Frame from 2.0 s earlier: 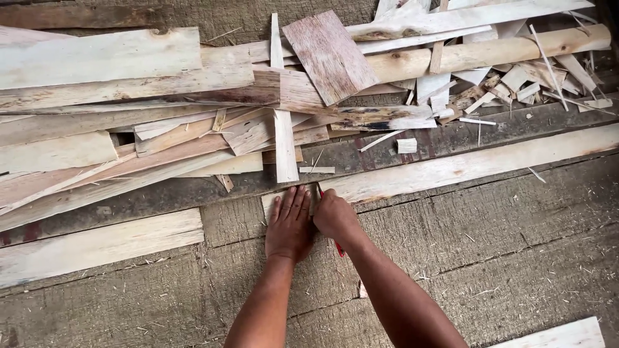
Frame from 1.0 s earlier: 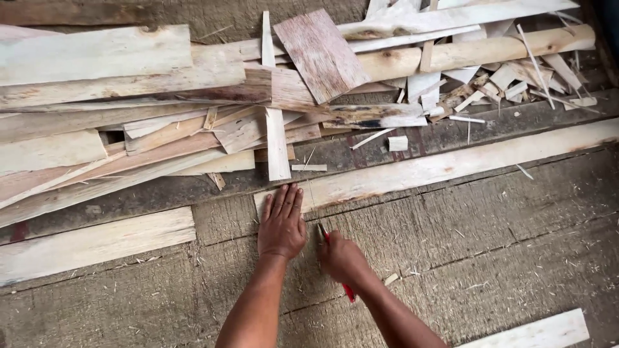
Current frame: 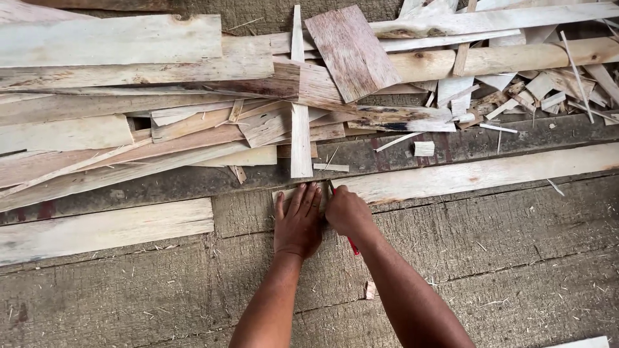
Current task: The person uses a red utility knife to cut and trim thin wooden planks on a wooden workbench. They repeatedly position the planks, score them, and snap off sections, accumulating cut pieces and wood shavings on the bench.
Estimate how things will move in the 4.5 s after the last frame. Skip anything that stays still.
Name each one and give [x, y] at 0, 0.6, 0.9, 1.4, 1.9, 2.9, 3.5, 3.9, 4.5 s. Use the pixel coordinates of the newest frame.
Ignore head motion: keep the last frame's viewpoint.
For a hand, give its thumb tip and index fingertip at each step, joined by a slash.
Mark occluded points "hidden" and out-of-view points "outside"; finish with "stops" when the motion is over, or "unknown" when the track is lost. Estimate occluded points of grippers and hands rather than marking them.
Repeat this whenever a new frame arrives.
red utility knife: [343, 218] [350, 262] [365, 239] [337, 225] [392, 200] [392, 220] [393, 219] [387, 225] [382, 226]
small rectangular wood piece: hidden [304, 201] [299, 208] [298, 208] [365, 154] [369, 126] stops
left hand: [321, 215]/[321, 188] [323, 216]/[318, 189] [323, 216]/[312, 190] [323, 226]/[319, 195] [333, 224]/[320, 189] [336, 231]/[331, 196] [338, 231]/[333, 195] [340, 229]/[326, 194] [338, 227]/[322, 192]
right hand: [332, 200]/[338, 204] [337, 251]/[342, 257] [348, 226]/[356, 232] [320, 215]/[328, 210] [389, 182]/[394, 178] [389, 206]/[408, 195] [388, 205]/[416, 191] [384, 212]/[399, 199] [374, 213]/[385, 217]

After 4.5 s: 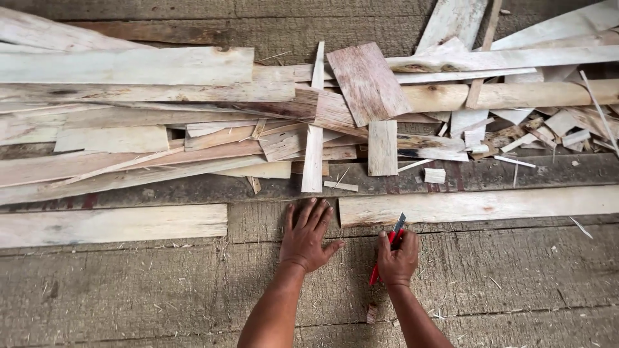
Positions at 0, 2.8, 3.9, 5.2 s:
red utility knife: [389, 247] outside outside outside
right hand: [382, 234]/[393, 239] outside outside outside

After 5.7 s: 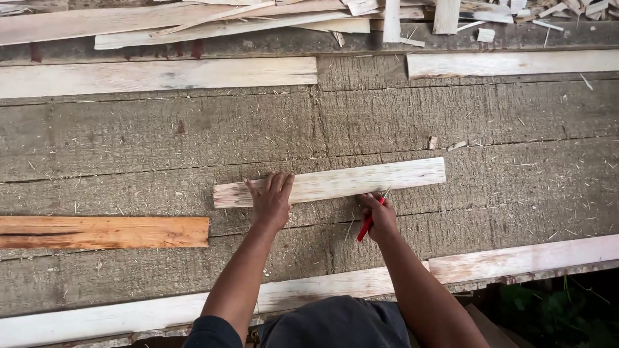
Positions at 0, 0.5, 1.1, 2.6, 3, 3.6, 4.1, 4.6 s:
red utility knife: [372, 217] [370, 216] [365, 220] [372, 174] [393, 114] [402, 101] [403, 101] [410, 162]
pale speckled wooden plank: [331, 184] [325, 182] [320, 181] [297, 135] [293, 95] [296, 85] [295, 86] [302, 149]
left hand: [284, 207]/[291, 176] [284, 202]/[282, 176] [276, 203]/[280, 180] [271, 154]/[266, 126] [265, 117]/[262, 83] [264, 108]/[262, 75] [265, 109]/[263, 77] [275, 171]/[272, 138]
right hand: [364, 195]/[373, 197] [365, 194]/[371, 195] [357, 199]/[362, 197] [369, 153]/[373, 151] [390, 115]/[397, 100] [394, 101]/[409, 86] [394, 101]/[409, 85] [403, 158]/[416, 143]

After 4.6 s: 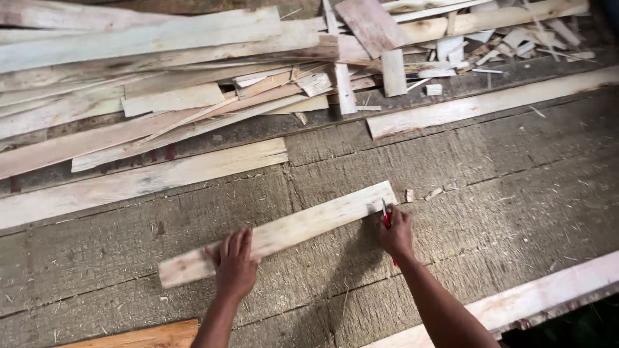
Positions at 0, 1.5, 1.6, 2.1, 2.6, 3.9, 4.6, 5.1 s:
red utility knife: [389, 226] outside outside [613, 322] outside outside outside outside
pale speckled wooden plank: [280, 233] [541, 243] [549, 239] [583, 214] outside outside outside outside
left hand: [257, 260]/[249, 228] [515, 272]/[510, 266] [528, 269]/[521, 261] [573, 251]/[564, 246] [613, 241]/[617, 236] outside outside outside
right hand: [381, 224]/[391, 205] [573, 344]/[566, 331] [575, 345]/[572, 339] [596, 309]/[596, 307] outside outside outside outside

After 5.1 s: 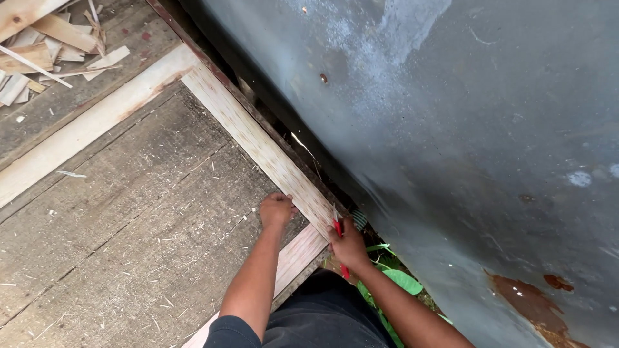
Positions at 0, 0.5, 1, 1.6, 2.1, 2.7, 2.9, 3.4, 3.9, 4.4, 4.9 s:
red utility knife: [340, 238] [307, 257] [299, 257] [294, 256] [286, 257] [283, 273] [293, 264] [295, 258] [237, 263] [247, 280] [238, 287]
pale speckled wooden plank: [263, 153] [266, 153] [262, 151] [260, 149] [261, 150] [263, 152] [264, 160] [197, 208] [135, 310] [127, 321] [133, 315]
left hand: [290, 196]/[289, 200] [291, 195]/[289, 200] [288, 197]/[287, 201] [288, 197]/[288, 201] [288, 197]/[288, 201] [288, 198]/[288, 201] [285, 202]/[286, 203] [256, 227]/[257, 228] [187, 282]/[191, 281] [196, 269]/[188, 247] [203, 274]/[196, 253]
right hand: [328, 227]/[333, 228] [308, 234]/[307, 244] [302, 235]/[306, 241] [303, 231]/[304, 236] [288, 231]/[297, 236] [290, 246]/[295, 248] [295, 246]/[297, 248] [297, 234]/[300, 238] [220, 252]/[226, 253] [236, 269]/[241, 274] [228, 278]/[236, 280]

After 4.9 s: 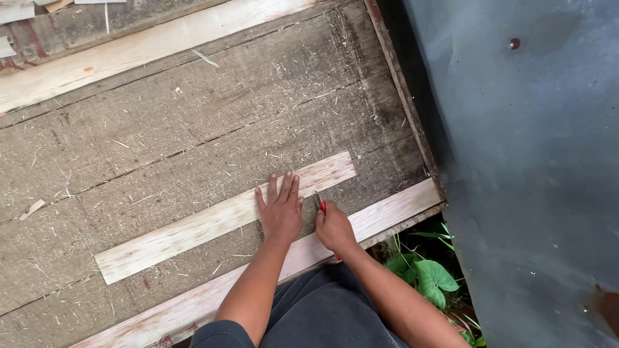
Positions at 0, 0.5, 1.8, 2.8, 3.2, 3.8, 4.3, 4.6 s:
red utility knife: [327, 222] [321, 214] [315, 196] [313, 191] [315, 190] [318, 195] [322, 208] [326, 219]
right hand: [321, 211]/[324, 216] [317, 212]/[320, 211] [307, 198]/[315, 199] [305, 196]/[314, 195] [308, 195]/[317, 194] [313, 202]/[322, 202] [317, 216]/[326, 214] [322, 227]/[329, 224]

